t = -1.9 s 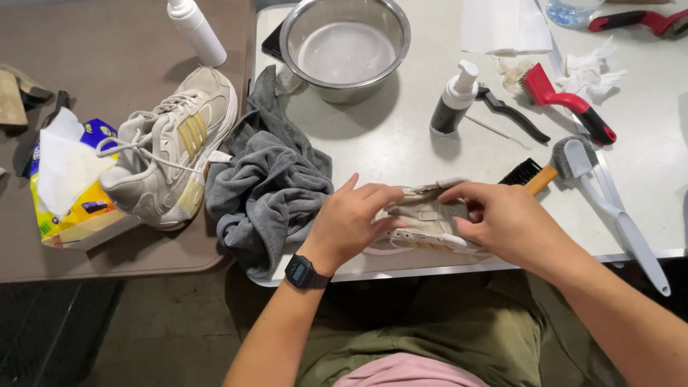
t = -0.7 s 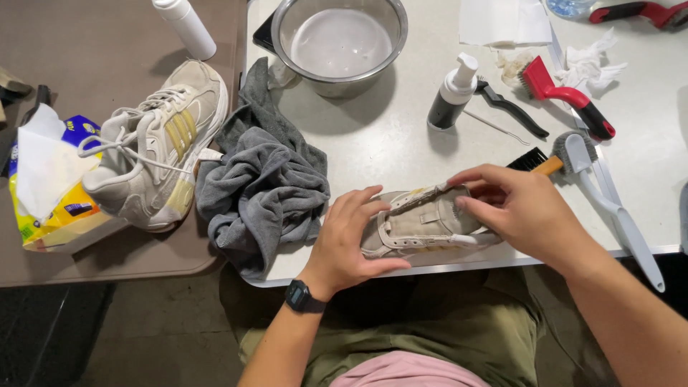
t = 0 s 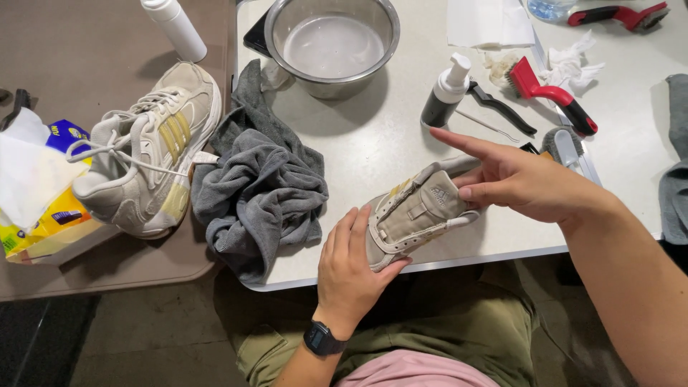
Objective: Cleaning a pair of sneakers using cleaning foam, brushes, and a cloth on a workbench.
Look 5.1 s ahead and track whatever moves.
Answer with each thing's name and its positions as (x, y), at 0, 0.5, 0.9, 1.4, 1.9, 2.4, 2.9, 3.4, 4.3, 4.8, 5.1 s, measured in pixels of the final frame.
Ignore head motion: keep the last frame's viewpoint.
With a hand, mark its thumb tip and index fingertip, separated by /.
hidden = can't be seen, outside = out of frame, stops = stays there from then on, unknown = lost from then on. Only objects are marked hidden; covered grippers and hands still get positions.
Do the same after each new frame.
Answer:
unlaced white sneaker with yellow stripes: (421, 215) (420, 212) (426, 209) (412, 216) (410, 223) (418, 230) (398, 234) (372, 222) (378, 220) (381, 212) (382, 211)
wooden brush with black bristles: (534, 152) (534, 152) (534, 152) (534, 152) (534, 152) (534, 152) (534, 152) (534, 152) (478, 151) (328, 35) (326, 34)
left hand: (411, 259)/(366, 207) (411, 259)/(367, 207) (390, 262)/(371, 194) (336, 187)/(340, 166) (336, 173)/(318, 128) (350, 143)/(350, 127) (378, 135)/(379, 121) (390, 113)/(400, 122) (379, 118)/(391, 127) stops
right hand: (461, 191)/(432, 131) (466, 197)/(443, 150) (418, 235)/(369, 206) (448, 202)/(421, 183) (446, 214)/(431, 193) (401, 161)/(395, 169) (413, 165)/(400, 172) (428, 176)/(424, 160) (471, 182)/(470, 123) (309, 47)/(338, 20) (310, 47)/(343, 30)

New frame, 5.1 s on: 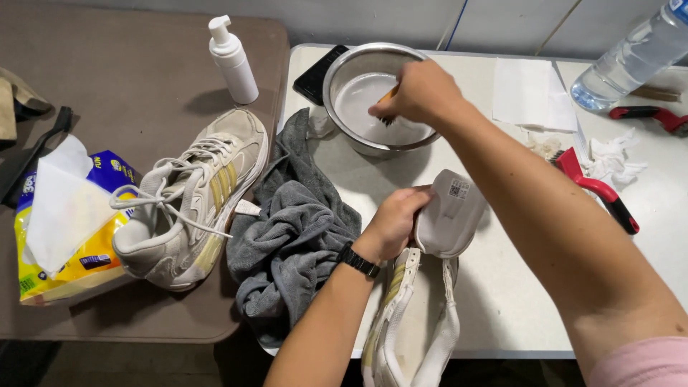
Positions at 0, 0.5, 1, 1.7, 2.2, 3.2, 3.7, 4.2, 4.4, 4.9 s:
unlaced white sneaker with yellow stripes: (421, 290) (416, 304) (415, 313) (426, 298) (426, 292) (420, 303) (418, 309) (421, 305) (430, 301) (426, 300)
wooden brush with black bristles: (388, 105) (461, 215) (461, 236) (460, 221) (458, 221) (466, 224) (451, 243) (464, 252) (509, 218) (526, 197)
black foam bottle with white pump: (506, 177) (506, 177) (506, 177) (506, 174) (488, 117) stops
left hand: (432, 193)/(441, 199) (436, 197)/(449, 196) (441, 204)/(456, 205) (470, 233)/(469, 196) (465, 232)/(465, 198) (445, 210)/(462, 210) (444, 210)/(457, 215) (446, 212)/(464, 212) (444, 209)/(460, 208) (439, 210)/(453, 204)
right hand: (369, 114)/(405, 104) (442, 261)/(466, 201) (433, 278)/(456, 228) (495, 169)/(514, 192) (474, 132)/(503, 113) (457, 262)/(456, 213) (443, 289)/(433, 238) (456, 298)/(442, 245) (487, 256)/(497, 206) (501, 230)/(521, 183)

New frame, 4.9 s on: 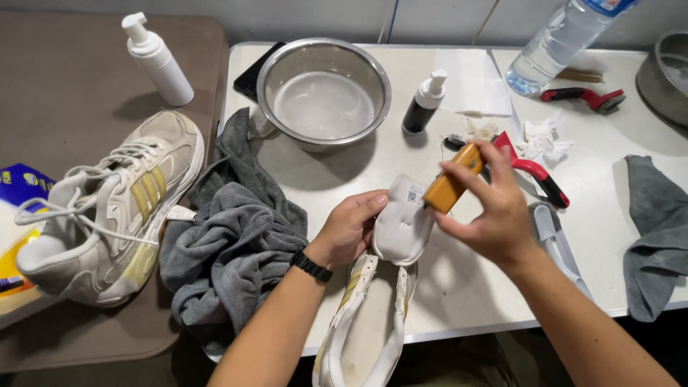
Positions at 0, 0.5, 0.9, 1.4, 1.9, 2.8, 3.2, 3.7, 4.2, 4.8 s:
wooden brush with black bristles: (453, 178) (443, 170) (407, 212) (413, 183) (424, 171) (403, 237) (436, 189) (461, 223) (459, 237) (459, 237)
left hand: (383, 198)/(398, 192) (389, 198)/(405, 193) (388, 199)/(403, 194) (374, 201)/(399, 203) (355, 176)/(414, 199) (367, 181)/(410, 194) (393, 205)/(406, 189) (392, 206)/(406, 191) (389, 206)/(400, 189) (392, 208)/(406, 192)
right hand: (434, 213)/(446, 166) (423, 200)/(434, 157) (397, 259)/(393, 206) (396, 225)/(397, 181) (407, 209)/(413, 163) (393, 276)/(380, 234) (418, 214)/(425, 174) (455, 246)/(479, 225) (356, 352)/(375, 357) (354, 355)/(377, 355)

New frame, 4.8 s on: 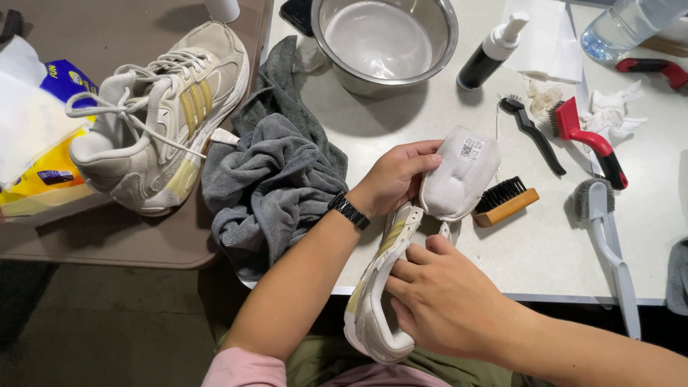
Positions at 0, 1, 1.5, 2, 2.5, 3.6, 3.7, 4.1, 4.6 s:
unlaced white sneaker with yellow stripes: (406, 242) (419, 235) (419, 238) (420, 239) (417, 244) (423, 241) stops
wooden brush with black bristles: (504, 202) (509, 195) (469, 158) (468, 189) (441, 184) (452, 129) (458, 118) (446, 149) (464, 131)
left hand: (441, 160)/(456, 146) (414, 138)/(425, 123) (421, 141)/(430, 124) (421, 143)/(430, 127) (417, 145)/(428, 132) (397, 115)/(451, 136) (394, 113)/(450, 136) (393, 115)/(449, 135) (437, 145)/(450, 129)
right hand: (389, 299)/(412, 302) (482, 216)/(528, 172) (461, 200)/(458, 132) (462, 232)/(449, 166) (438, 225)/(421, 157) (436, 162)/(440, 100) (441, 150)/(452, 90) (433, 185)/(431, 122) (441, 170)/(459, 104)

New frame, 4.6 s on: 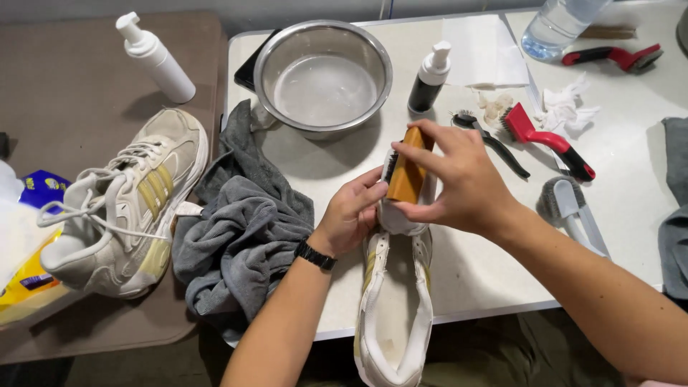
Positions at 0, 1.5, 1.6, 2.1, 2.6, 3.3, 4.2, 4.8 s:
unlaced white sneaker with yellow stripes: (396, 274) (373, 292) (374, 292) (373, 291) (373, 293) (375, 293) (372, 295) (365, 295)
wooden brush with black bristles: (406, 167) (475, 275) (474, 275) (473, 278) (442, 307) (454, 295) (454, 236) (421, 292)
left hand: (386, 182)/(400, 162) (348, 173)/(374, 162) (350, 176)/(374, 162) (349, 176)/(376, 162) (349, 170)/(379, 161) (355, 174)/(383, 161) stops
right hand: (393, 206)/(393, 145) (511, 284)/(472, 250) (511, 283)/(470, 250) (507, 289)/(469, 253) (421, 344)/(416, 278) (442, 328)/(451, 255) (417, 274)/(436, 231) (392, 329)/(404, 276)

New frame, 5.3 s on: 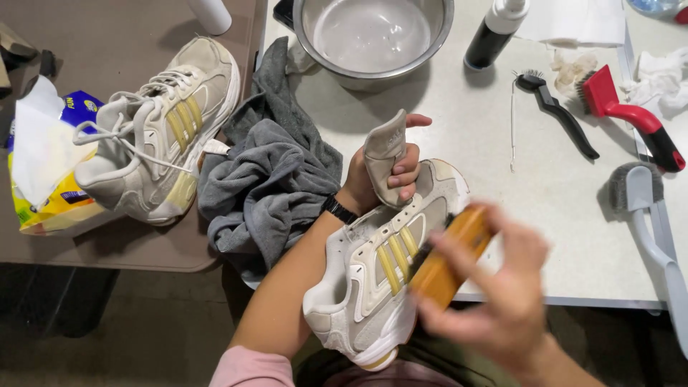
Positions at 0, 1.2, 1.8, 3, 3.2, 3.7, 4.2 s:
unlaced white sneaker with yellow stripes: (385, 261) (392, 261) (401, 261) (431, 257) (431, 252) stops
wooden brush with black bristles: (448, 258) (520, 246) (508, 242) (474, 109) (440, 166) (432, 167) (451, 183)
left hand: (394, 133)/(428, 124) (395, 135)/(432, 123) (415, 143)/(439, 128) (425, 149)/(446, 146) (420, 151)/(442, 145) (404, 124)/(449, 144) (420, 142)/(449, 138)
right hand: (410, 288)/(434, 235) (578, 283)/(528, 223) (562, 281)/(519, 224) (445, 151)/(464, 94) (423, 210)/(420, 156) (422, 214)/(409, 159) (434, 229)/(426, 172)

